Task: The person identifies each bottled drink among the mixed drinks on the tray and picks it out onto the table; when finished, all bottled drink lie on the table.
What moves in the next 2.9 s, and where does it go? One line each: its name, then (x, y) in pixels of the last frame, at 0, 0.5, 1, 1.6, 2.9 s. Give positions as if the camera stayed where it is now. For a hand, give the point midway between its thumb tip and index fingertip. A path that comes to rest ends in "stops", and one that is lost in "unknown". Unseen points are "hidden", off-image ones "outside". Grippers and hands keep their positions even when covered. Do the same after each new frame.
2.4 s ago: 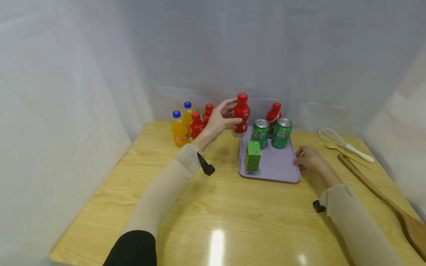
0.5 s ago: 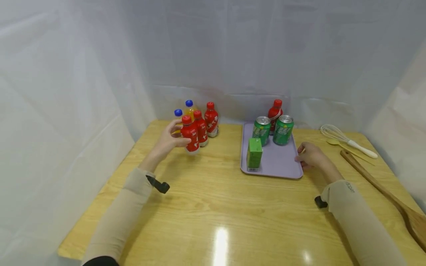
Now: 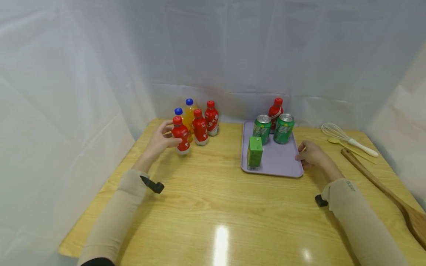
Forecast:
left hand: (176, 131) (174, 132) (172, 133) (171, 112) (253, 102)

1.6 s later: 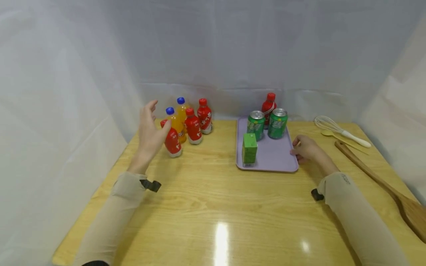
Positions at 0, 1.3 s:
left hand: (162, 112) (246, 99)

